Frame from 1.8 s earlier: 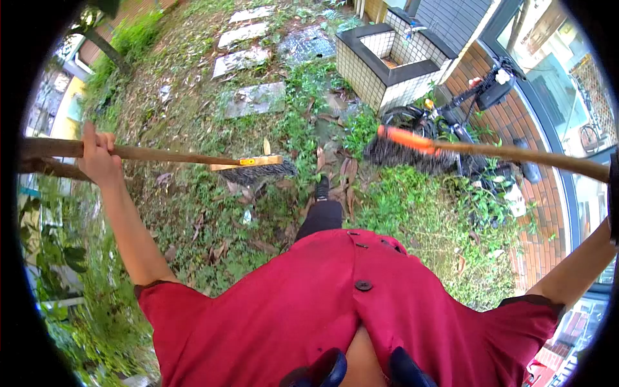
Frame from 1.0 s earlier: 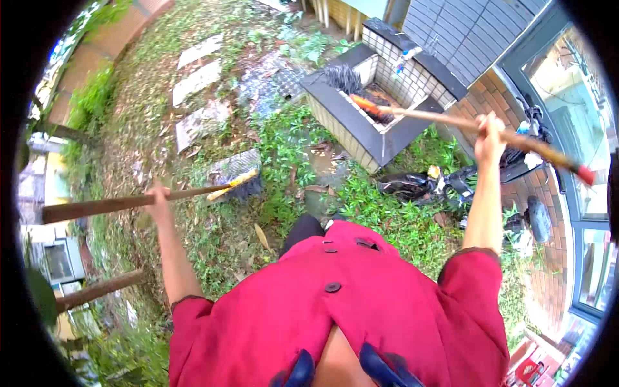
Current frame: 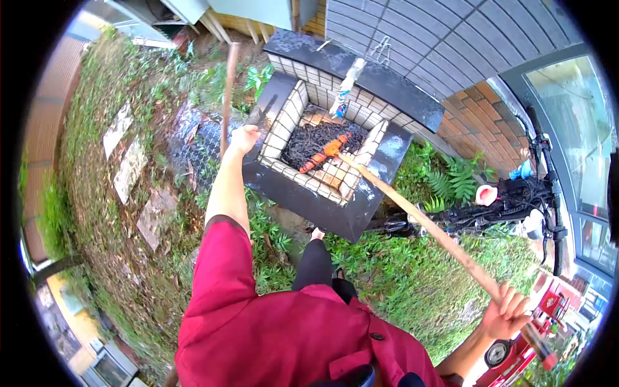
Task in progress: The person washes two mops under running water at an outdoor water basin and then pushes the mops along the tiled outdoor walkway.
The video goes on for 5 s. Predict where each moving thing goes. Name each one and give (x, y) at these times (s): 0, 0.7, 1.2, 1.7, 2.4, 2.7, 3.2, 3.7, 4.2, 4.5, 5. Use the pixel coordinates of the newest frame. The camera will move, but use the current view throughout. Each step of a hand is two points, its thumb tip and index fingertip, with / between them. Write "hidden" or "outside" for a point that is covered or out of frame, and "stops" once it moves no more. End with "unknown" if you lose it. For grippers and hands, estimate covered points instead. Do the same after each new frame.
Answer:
orange-headed mop with wooden handle: (387, 190) (417, 196) (438, 200) (447, 207) (354, 198) (371, 231) (359, 234) (358, 238) (353, 230) (364, 237) (372, 244)
yellow-headed mop with wooden handle: (226, 121) (224, 177) stops
left hand: (256, 133)/(253, 129) (350, 91)/(344, 93) (348, 90)/(345, 98) (408, 198)/(417, 190) (380, 155)/(371, 158) (379, 199)/(376, 194) (362, 268)/(362, 266) (359, 264)/(358, 263) (354, 265)/(354, 265) (365, 265)/(366, 263) (387, 249)/(380, 248)
right hand: (534, 317)/(517, 316) (507, 349)/(492, 340) (515, 336)/(498, 332) (535, 342)/(528, 331) unknown

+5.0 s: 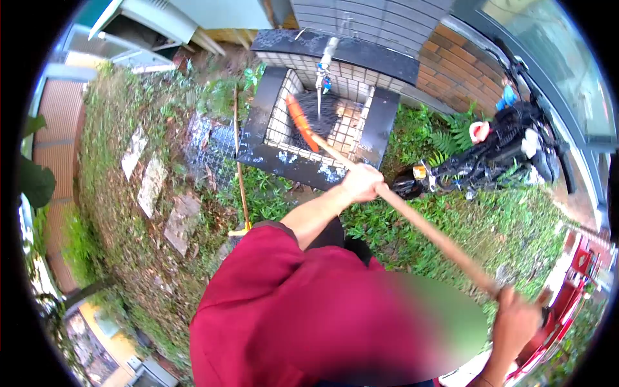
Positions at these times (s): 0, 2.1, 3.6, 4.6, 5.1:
orange-headed mop with wooden handle: (358, 172) (311, 123) (267, 142) (320, 121) (373, 158)
left hand: (383, 188)/(376, 187) (353, 137)/(350, 137) (349, 136)/(336, 142) (361, 132)/(357, 126) (402, 200)/(398, 195)

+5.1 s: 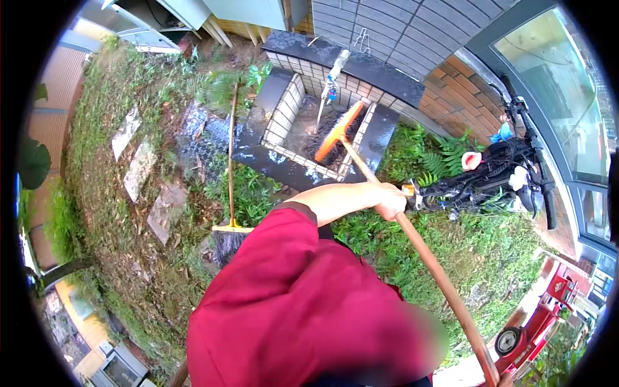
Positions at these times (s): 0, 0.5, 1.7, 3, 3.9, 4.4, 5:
orange-headed mop with wooden handle: (372, 179) (373, 171) (370, 203) (361, 186) (326, 150) (299, 149) (283, 214)
left hand: (393, 218)/(389, 214) (388, 211)/(385, 207) (359, 207)/(356, 202) (423, 225)/(413, 211) (356, 155)/(352, 151) (381, 138)/(370, 150) (357, 186)/(341, 191)
right hand: (509, 374)/(499, 378) outside (504, 363)/(509, 360) unknown

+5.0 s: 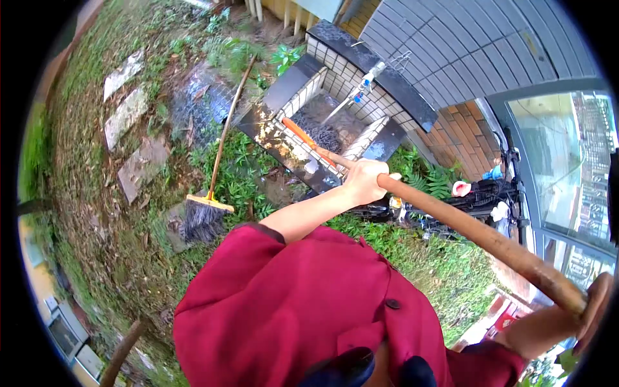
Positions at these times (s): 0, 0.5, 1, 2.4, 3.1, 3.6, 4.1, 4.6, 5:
orange-headed mop with wooden handle: (383, 181) (368, 191) (390, 208) (380, 170) (356, 210) (400, 215) (402, 194) (404, 196) (408, 198)
left hand: (397, 181)/(381, 182) (359, 228)/(359, 222) (368, 234)/(367, 230) (371, 202)/(369, 198) (353, 242)/(353, 241) (385, 239)/(387, 236) (403, 243)/(403, 232) (394, 223)/(395, 223) (388, 201)/(387, 197)

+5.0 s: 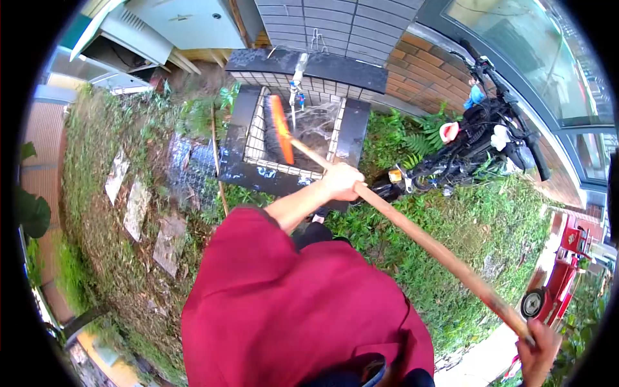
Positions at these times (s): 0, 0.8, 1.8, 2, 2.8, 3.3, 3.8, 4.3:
orange-headed mop with wooden handle: (358, 187) (344, 200) (313, 196) (309, 206) (340, 194) (321, 196) (288, 185) (301, 173)
left hand: (357, 191)/(355, 187) (364, 232)/(362, 227) (338, 230)/(337, 228) (337, 241)/(335, 238) (361, 228)/(362, 226) (364, 229)/(361, 226) (344, 222)/(343, 218) (339, 207)/(339, 196)
right hand: (521, 348)/(535, 328) (481, 359)/(484, 356) (456, 346)/(456, 346) (435, 361)/(442, 363) (464, 356)/(460, 366) (516, 325)/(513, 332) (475, 300)/(475, 309) (433, 260)/(440, 259)

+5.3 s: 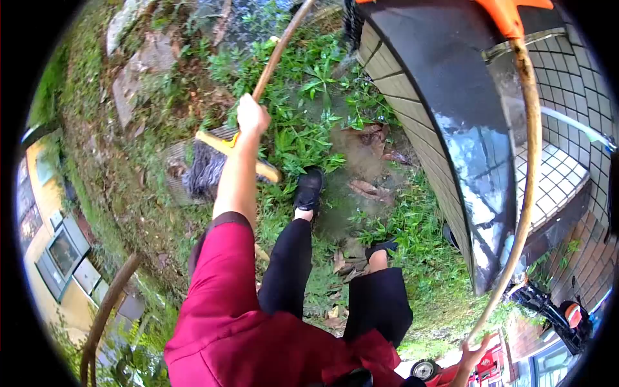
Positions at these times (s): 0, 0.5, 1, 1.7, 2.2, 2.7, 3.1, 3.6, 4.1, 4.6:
orange-headed mop with wooden handle: (534, 145) (529, 146) (490, 201) stops
yellow-headed mop with wooden handle: (257, 97) (233, 104) (195, 241) hidden hidden hidden hidden hidden hidden hidden
left hand: (263, 106)/(250, 97) (234, 120)/(229, 115) (163, 253)/(172, 238) unknown
right hand: (463, 344)/(489, 334) (471, 332)/(497, 320) unknown

